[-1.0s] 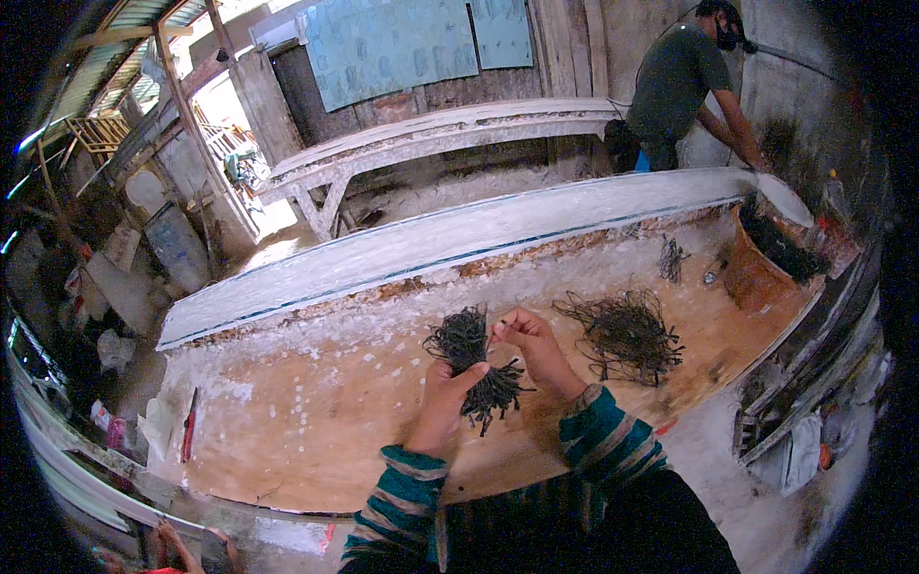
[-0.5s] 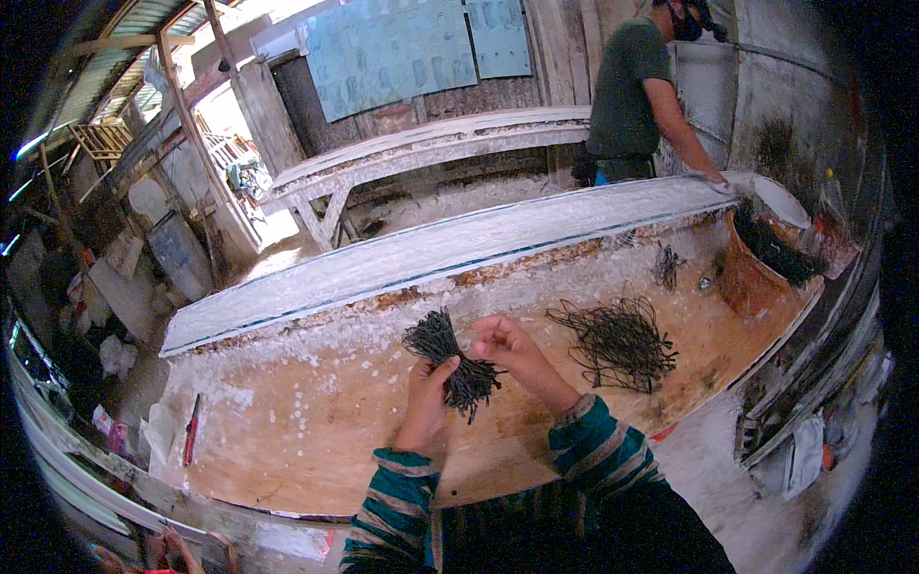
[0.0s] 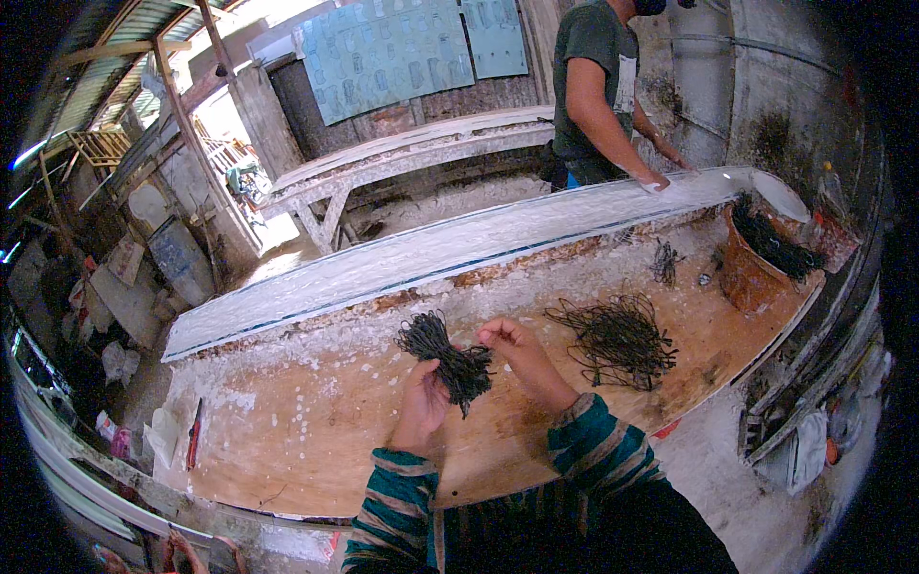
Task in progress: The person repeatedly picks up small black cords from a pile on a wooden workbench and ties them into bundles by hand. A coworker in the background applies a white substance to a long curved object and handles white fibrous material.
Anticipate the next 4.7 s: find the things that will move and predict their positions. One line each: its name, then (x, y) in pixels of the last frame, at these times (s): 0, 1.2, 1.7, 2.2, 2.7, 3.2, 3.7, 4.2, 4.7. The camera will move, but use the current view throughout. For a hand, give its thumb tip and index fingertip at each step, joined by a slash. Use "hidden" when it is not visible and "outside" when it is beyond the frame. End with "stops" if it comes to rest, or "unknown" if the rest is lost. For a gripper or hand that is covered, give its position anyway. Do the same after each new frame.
thick bundle of black cords: (447, 360) (347, 401) (324, 421) (335, 414) (327, 425) stops
small bundle of black cords: hidden hidden hidden (797, 239) (482, 375) (459, 366) (464, 368) (451, 368) (475, 369)
short black tie cord: hidden hidden hidden hidden hidden hidden (474, 365) (505, 325) (505, 327)
left hand: (434, 360)/(450, 345) (355, 407)/(337, 371) (317, 420)/(295, 389) (359, 409)/(340, 376) (459, 345)/(505, 351) (451, 358)/(467, 345) (460, 358)/(472, 354) (448, 357)/(458, 348) (464, 354)/(442, 329)
right hand: (483, 336)/(479, 338) (496, 333)/(497, 324) (753, 245)/(752, 218) (790, 245)/(795, 228) (527, 349)/(512, 341) (484, 372)/(471, 360) (478, 369)/(476, 362) (509, 330)/(510, 331) (510, 331)/(504, 333)

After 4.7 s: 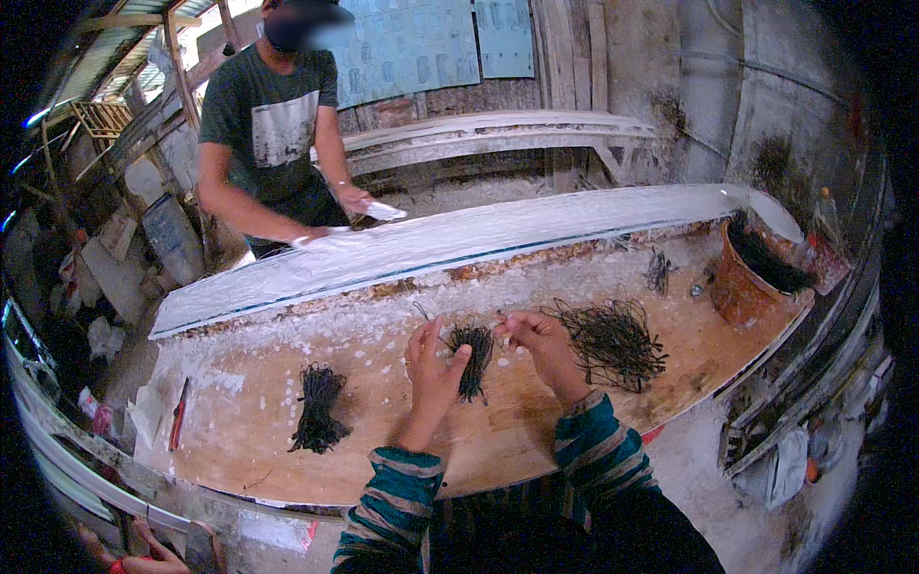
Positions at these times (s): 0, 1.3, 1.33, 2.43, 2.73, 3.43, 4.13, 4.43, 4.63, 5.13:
small bundle of black cords: (470, 360) (470, 360) (470, 360) (470, 360) (470, 360) (470, 360) (470, 360) (470, 360) (464, 356) (572, 358)
short black tie cord: (501, 321) (470, 375) (470, 375) (468, 369) (470, 363) (472, 365) (493, 377) (398, 364) (379, 356) (395, 355)
left hand: (458, 347)/(437, 320) (462, 366)/(465, 369) (462, 365)/(466, 369) (452, 356)/(456, 355) (458, 351)/(462, 347) (470, 369)/(471, 363) (487, 383)/(487, 378) (374, 341)/(382, 345) (363, 333)/(367, 337) (386, 334)/(388, 324)
right hand: (506, 326)/(499, 327) (473, 380)/(475, 376) (473, 380)/(475, 376) (476, 375)/(478, 372) (478, 369)/(478, 365) (479, 363)/(479, 370) (515, 325)/(512, 340) (484, 347)/(485, 343) (437, 394)/(440, 370) (570, 379)/(572, 370)

